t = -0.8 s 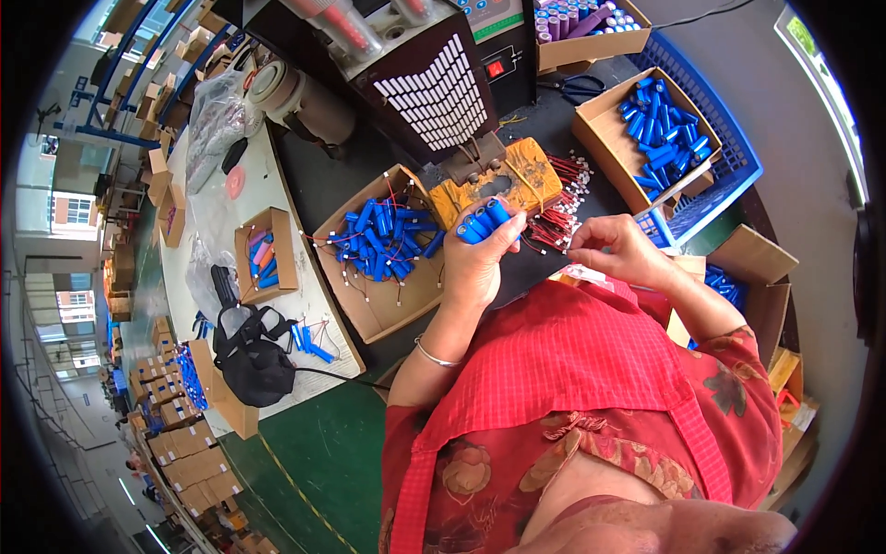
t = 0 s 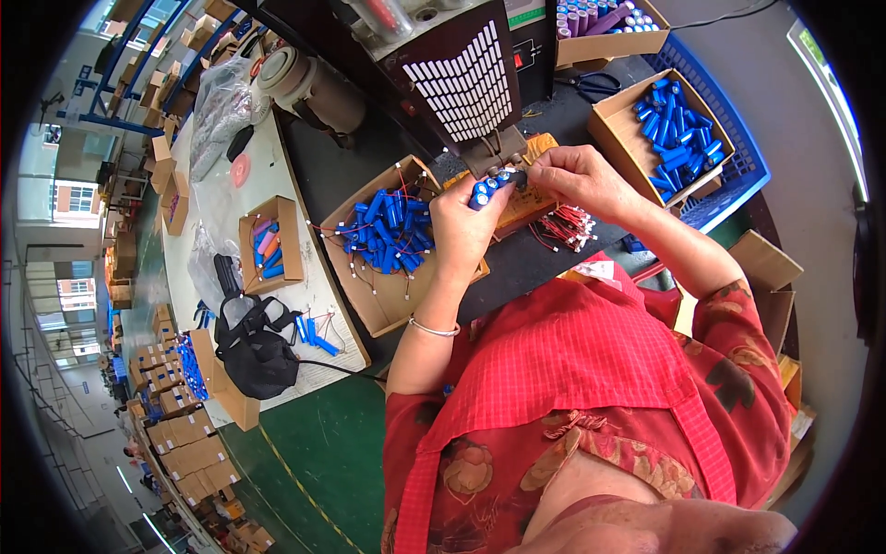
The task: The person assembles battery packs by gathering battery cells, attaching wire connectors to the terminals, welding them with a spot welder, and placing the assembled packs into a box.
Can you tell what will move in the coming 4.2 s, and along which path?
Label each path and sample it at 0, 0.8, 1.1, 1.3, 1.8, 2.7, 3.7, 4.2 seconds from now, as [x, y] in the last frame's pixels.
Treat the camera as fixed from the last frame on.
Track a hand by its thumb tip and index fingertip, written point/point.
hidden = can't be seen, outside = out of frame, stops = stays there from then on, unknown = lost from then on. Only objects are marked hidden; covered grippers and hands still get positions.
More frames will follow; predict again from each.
bunch of blue battery cells: [489, 188] [489, 191] [468, 212] [467, 205] [487, 192] [377, 243] [506, 221] [491, 193]
red and black wire connector: [523, 170] [523, 187] [537, 233] [531, 208] [523, 186] hidden hidden hidden
red and black wire connector: hidden hidden hidden hidden hidden [575, 160] [547, 227] [532, 194]
left hand: [508, 187]/[496, 174] [503, 192]/[488, 179] [498, 214]/[494, 190] [495, 204]/[482, 192] [505, 192]/[497, 175] [397, 232]/[388, 216] [537, 218]/[526, 198] [515, 192]/[497, 175]
right hand: [531, 169]/[536, 184] [539, 190]/[536, 191] [553, 236]/[547, 232] [555, 203]/[548, 192] [542, 190]/[534, 184] [592, 172]/[590, 168] [554, 231]/[542, 230] [545, 191]/[543, 195]

